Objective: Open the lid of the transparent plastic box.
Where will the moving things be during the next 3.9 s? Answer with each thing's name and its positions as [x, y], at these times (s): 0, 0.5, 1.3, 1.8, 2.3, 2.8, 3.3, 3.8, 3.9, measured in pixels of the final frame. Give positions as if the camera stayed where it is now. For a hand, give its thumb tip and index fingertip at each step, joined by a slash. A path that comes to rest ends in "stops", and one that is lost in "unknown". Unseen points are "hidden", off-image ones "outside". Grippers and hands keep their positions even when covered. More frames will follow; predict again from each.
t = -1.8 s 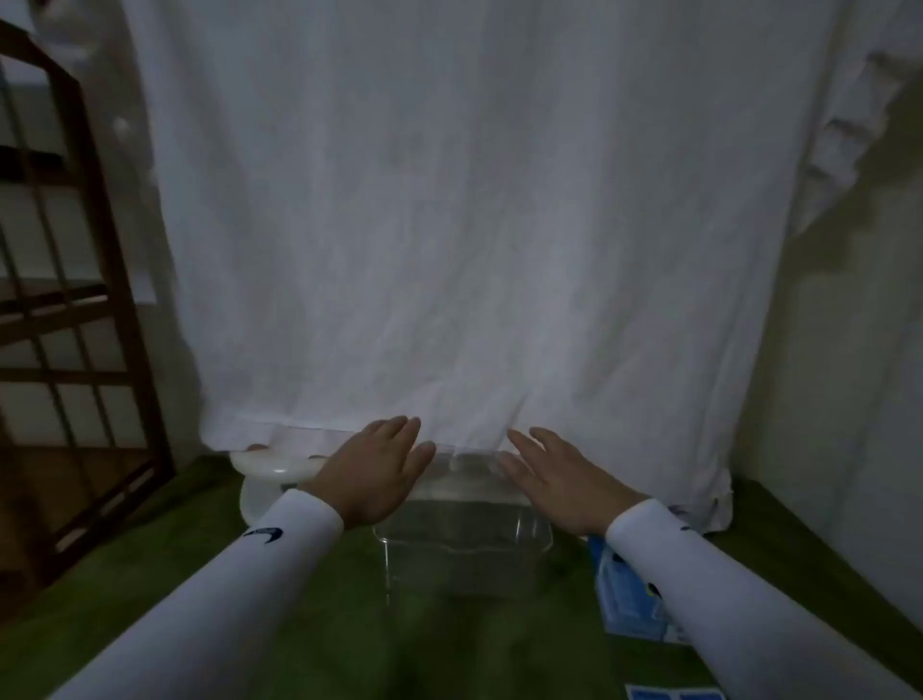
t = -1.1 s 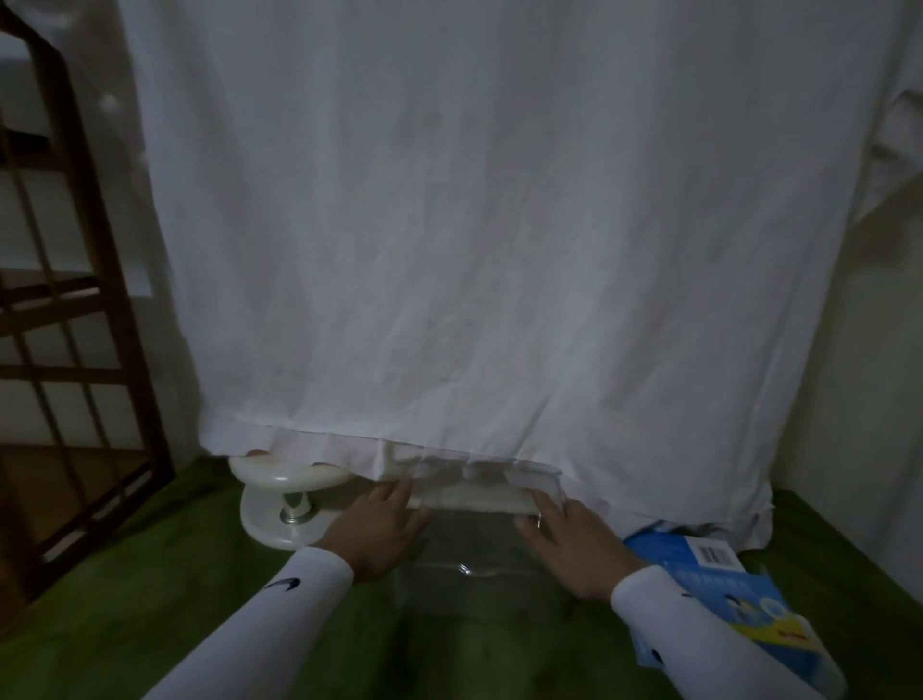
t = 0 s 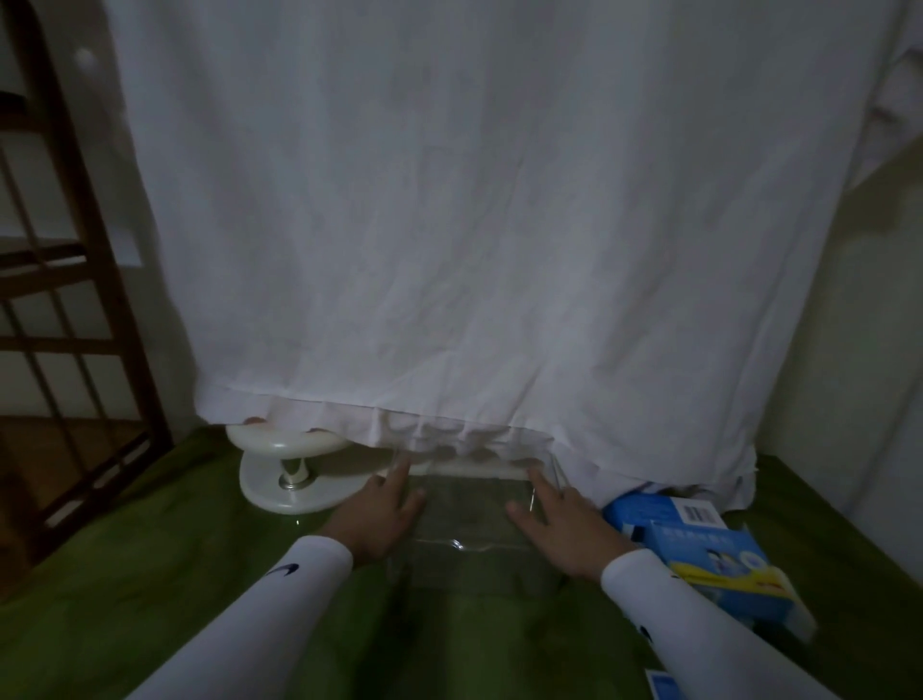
transparent plastic box with hinged lid: [470, 517] [468, 569] [470, 608] [471, 608] [473, 603] [471, 603] [471, 593] [471, 578] [471, 579]
left hand: [428, 487]/[409, 452] [416, 537]/[396, 490] [411, 578]/[390, 524] [409, 572]/[389, 519] [378, 551]/[381, 543] [376, 511]/[384, 530] [352, 436]/[370, 474] [356, 408]/[386, 427] [357, 398]/[388, 418]
right hand: [509, 501]/[528, 459] [517, 558]/[536, 508] [518, 601]/[546, 539] [526, 597]/[543, 539] [576, 564]/[572, 579] [583, 526]/[576, 539] [606, 438]/[578, 498] [618, 408]/[570, 442] [620, 406]/[568, 432]

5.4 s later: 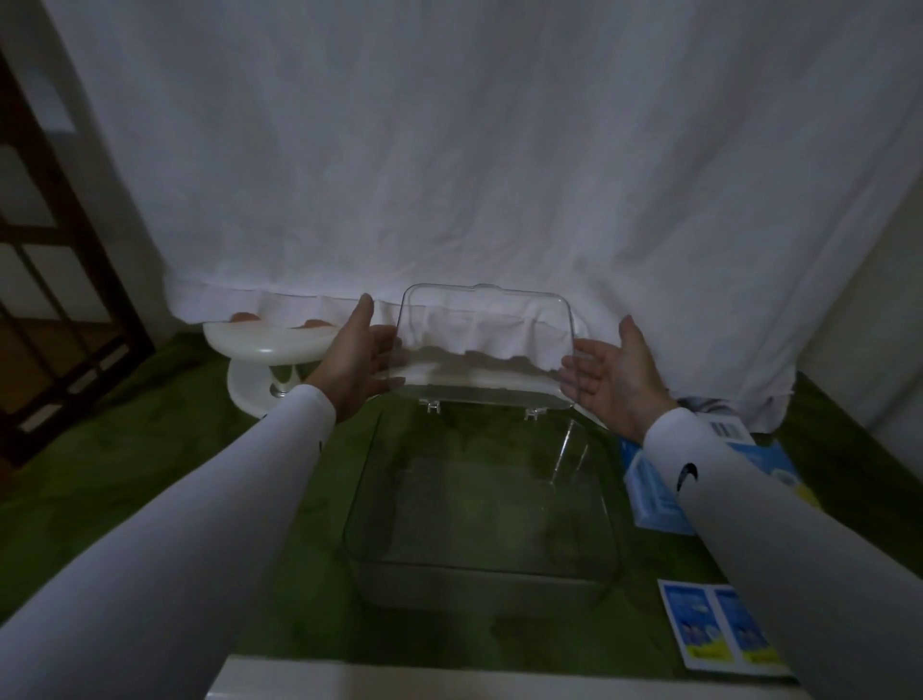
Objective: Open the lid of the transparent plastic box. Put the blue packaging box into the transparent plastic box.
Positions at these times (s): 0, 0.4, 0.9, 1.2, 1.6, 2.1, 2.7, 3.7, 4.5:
transparent plastic box with hinged lid: [482, 488] [480, 487] [504, 523] stops
blue and yellow medicine box: [764, 473] [764, 473] [764, 473] [764, 473] [764, 473] [764, 473] [764, 473] [833, 527] [800, 509]
left hand: [373, 299]/[397, 335] [358, 290]/[386, 329] [339, 286]/[380, 329] [340, 297]/[387, 341] [334, 298]/[389, 343] [442, 320]/[481, 361] [606, 363]/[622, 403] [766, 517]/[730, 414] [754, 520]/[720, 429]
right hand: [615, 315]/[569, 345] [625, 317]/[573, 352] [672, 323]/[605, 362] [714, 345]/[633, 378] [738, 353]/[649, 386] [847, 380]/[733, 411] outside/[871, 498] [737, 622]/[755, 607] [713, 628]/[765, 595]

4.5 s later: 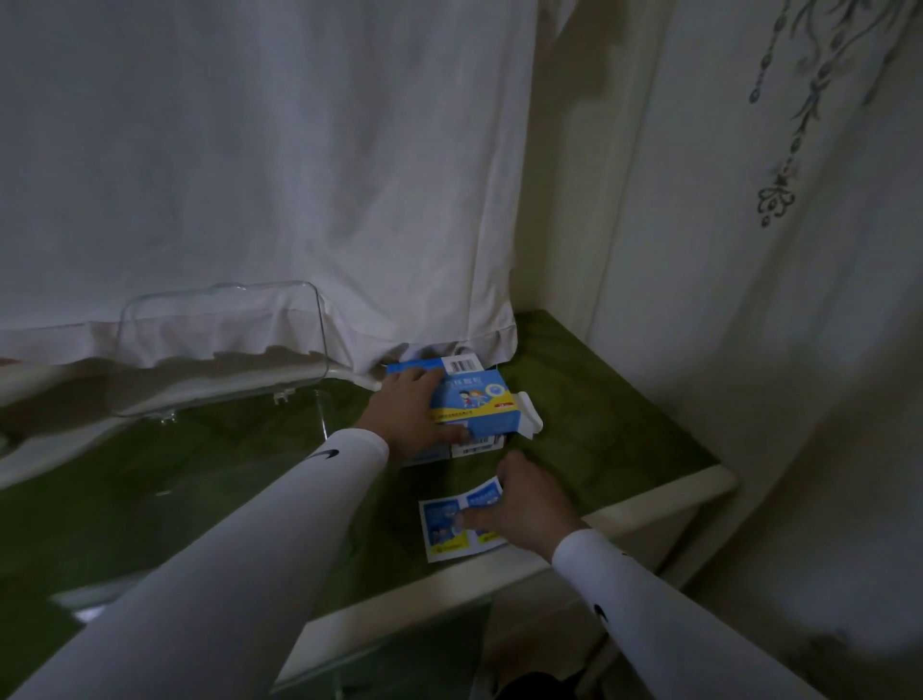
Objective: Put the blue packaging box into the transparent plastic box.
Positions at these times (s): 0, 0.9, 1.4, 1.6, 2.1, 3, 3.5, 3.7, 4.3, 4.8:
blue and yellow medicine box: [467, 404] [425, 369] [421, 371] [428, 375] [433, 393] [421, 399] [420, 400] [420, 400] [405, 391] [412, 394]
joined pair of blue and white sachets: [464, 522] [517, 419] [556, 377] [540, 384] [516, 398] [479, 401] hidden hidden hidden hidden
left hand: [469, 426]/[445, 364] [428, 409]/[395, 328] [409, 423]/[386, 322] [412, 430]/[394, 328] [417, 446]/[405, 343] [398, 455]/[390, 351] [397, 457]/[390, 353] [398, 457]/[387, 354] [381, 445]/[369, 345] [390, 451]/[379, 349]
right hand: [452, 522]/[488, 481] [515, 403]/[533, 393] [558, 357]/[573, 349] [539, 361]/[555, 355] [508, 377]/[522, 366] [471, 393]/[464, 382] [460, 408]/[450, 401] [463, 408]/[450, 404] [444, 476]/[444, 406] [466, 421]/[475, 372]

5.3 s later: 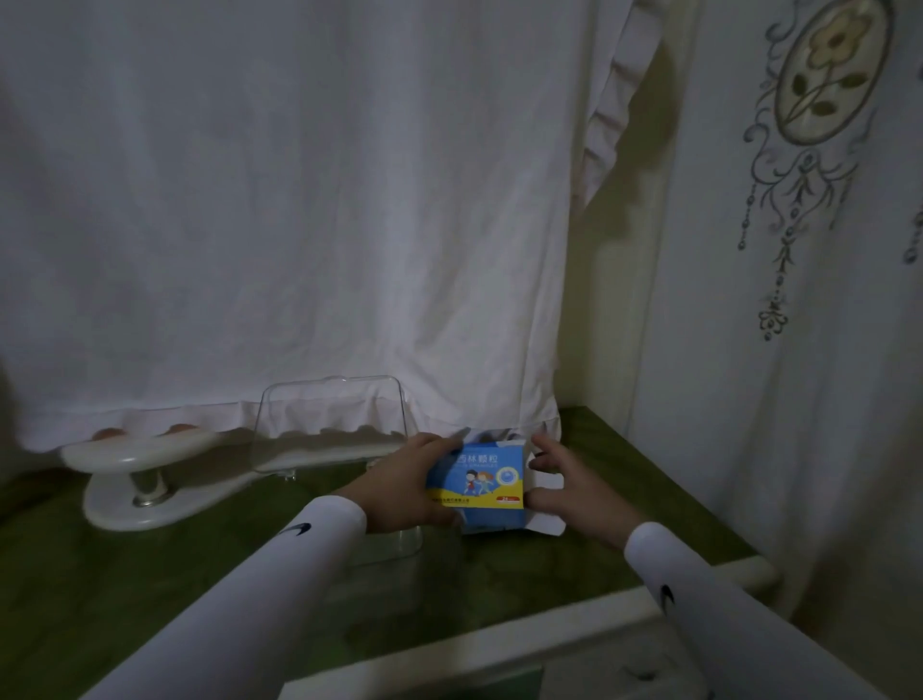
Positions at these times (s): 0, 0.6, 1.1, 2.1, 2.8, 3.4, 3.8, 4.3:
left hand: [463, 516]/[462, 436] [459, 512]/[458, 432] [456, 513]/[453, 435] [458, 515]/[455, 435] [460, 514]/[455, 434] [460, 515]/[456, 436] [459, 517]/[454, 437] [462, 478]/[432, 422]
right hand: [518, 496]/[531, 433] [513, 494]/[516, 470] [510, 491]/[509, 466] [518, 462]/[511, 451] [516, 459]/[510, 448] [514, 455]/[494, 456] [513, 454]/[476, 466] [500, 464]/[499, 445]

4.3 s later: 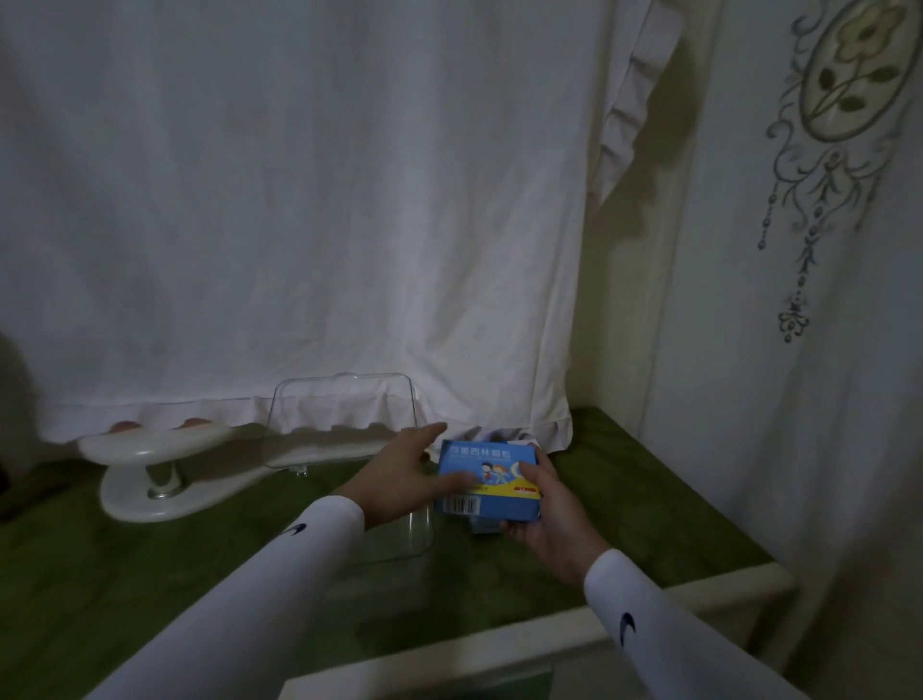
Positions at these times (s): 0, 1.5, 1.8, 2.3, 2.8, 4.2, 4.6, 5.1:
blue and yellow medicine box: [489, 479] [391, 479] [346, 481] [302, 491] [308, 487] [308, 490] [319, 494] [328, 508]
left hand: [474, 478]/[444, 421] [349, 450]/[359, 455] [300, 456]/[314, 464] [254, 465]/[269, 470] [252, 476]/[252, 486] [275, 486]/[289, 476] [242, 449]/[296, 486] [254, 451]/[312, 500]
right hand: [512, 464]/[511, 445] [415, 458]/[420, 437] [370, 461]/[370, 442] [320, 477]/[325, 448] [326, 468]/[353, 441] [339, 470]/[334, 468] [347, 476]/[343, 472] [358, 471]/[342, 486]

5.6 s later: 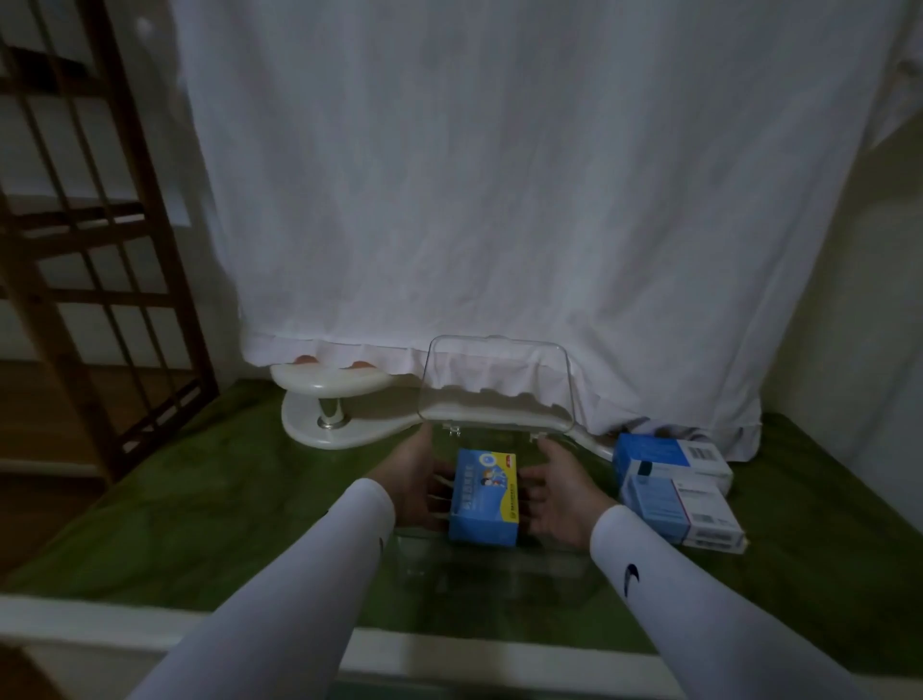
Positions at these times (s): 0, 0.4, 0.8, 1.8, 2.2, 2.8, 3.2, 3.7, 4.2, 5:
blue and yellow medicine box: [486, 495] [484, 509] [483, 512] [478, 514] [454, 515] [429, 516] [429, 517] [429, 518] [442, 534] [442, 534]
left hand: [439, 417]/[469, 482] [447, 437]/[473, 497] [447, 443]/[463, 502] [383, 377]/[405, 424] [367, 430]/[386, 478] [372, 438]/[393, 482] [372, 437]/[393, 481] [370, 433]/[389, 475] [391, 385]/[409, 421] [550, 389]/[561, 427]
right hand: [531, 438]/[507, 474] [528, 447]/[499, 490] [532, 451]/[501, 491] [527, 450]/[495, 492] [506, 451]/[479, 492] [489, 448]/[461, 494] [488, 448]/[462, 492] [493, 446]/[466, 492] [534, 411]/[503, 451] [693, 419]/[647, 454]

